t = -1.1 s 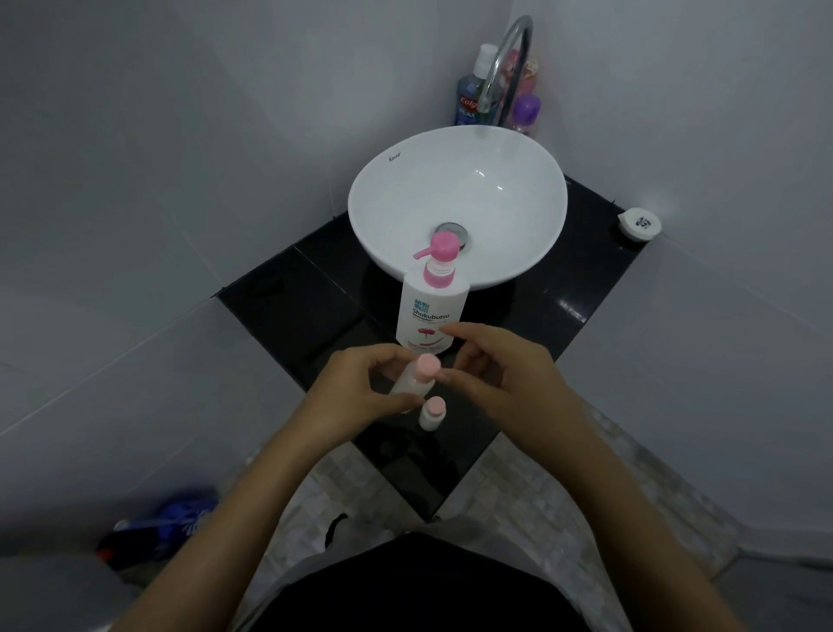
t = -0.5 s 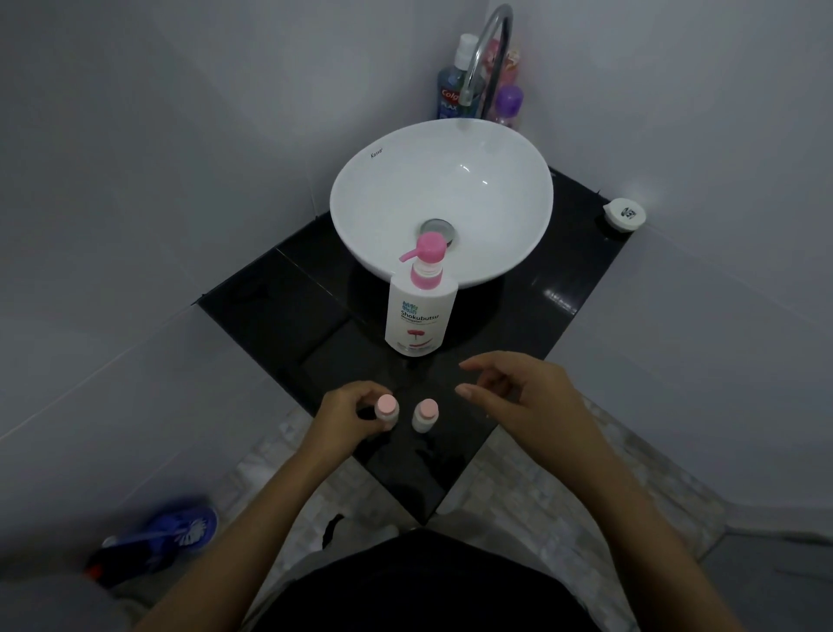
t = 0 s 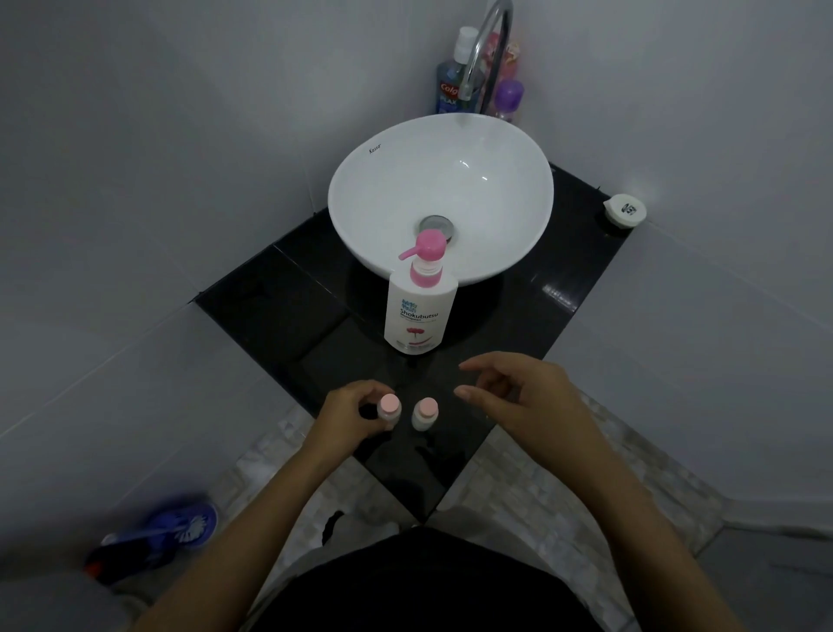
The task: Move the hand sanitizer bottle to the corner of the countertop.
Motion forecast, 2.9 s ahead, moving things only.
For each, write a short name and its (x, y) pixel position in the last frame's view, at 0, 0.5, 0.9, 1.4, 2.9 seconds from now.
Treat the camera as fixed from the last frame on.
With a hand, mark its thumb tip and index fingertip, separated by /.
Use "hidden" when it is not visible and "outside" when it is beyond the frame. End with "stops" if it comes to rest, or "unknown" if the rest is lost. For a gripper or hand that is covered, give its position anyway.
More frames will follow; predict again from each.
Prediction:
white pump bottle with pink pump: (420, 301) (420, 301) (421, 302) (390, 305) (201, 227)
left hand: (389, 427)/(394, 396) (366, 365)/(355, 321) (400, 316)/(400, 273) (377, 319)/(378, 277) (199, 252)/(166, 231)
right hand: (457, 387)/(454, 362) (471, 346)/(481, 309) (442, 320)/(449, 284) (413, 319)/(402, 285) (237, 232)/(234, 212)

